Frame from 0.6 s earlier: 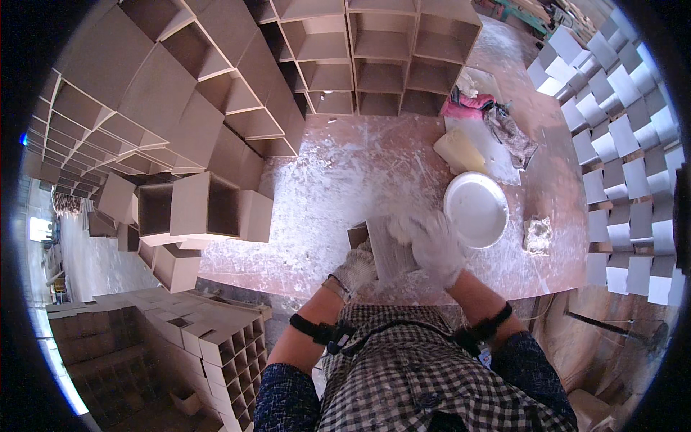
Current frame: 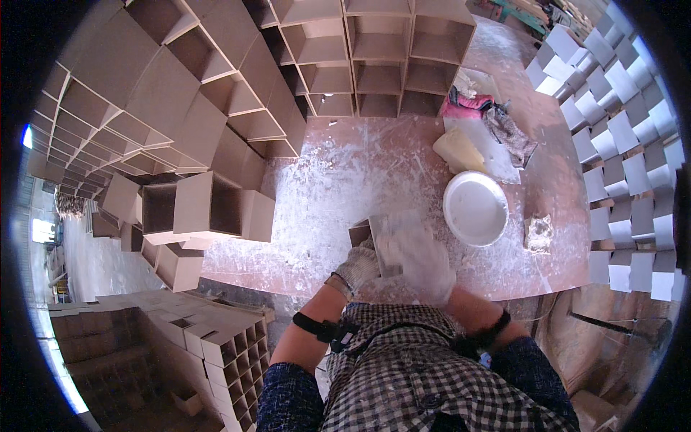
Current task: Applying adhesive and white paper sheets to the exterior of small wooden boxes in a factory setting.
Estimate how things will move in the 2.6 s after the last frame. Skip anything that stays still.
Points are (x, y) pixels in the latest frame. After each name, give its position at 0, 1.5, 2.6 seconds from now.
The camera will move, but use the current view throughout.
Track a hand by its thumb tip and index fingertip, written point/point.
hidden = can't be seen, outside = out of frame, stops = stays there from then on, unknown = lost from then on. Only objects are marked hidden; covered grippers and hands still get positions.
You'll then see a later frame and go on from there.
glue-soaked rag: (395, 248) (407, 225) (412, 211)
right hand: (401, 257)/(394, 244) (408, 231)/(401, 223) (423, 221)/(418, 201)

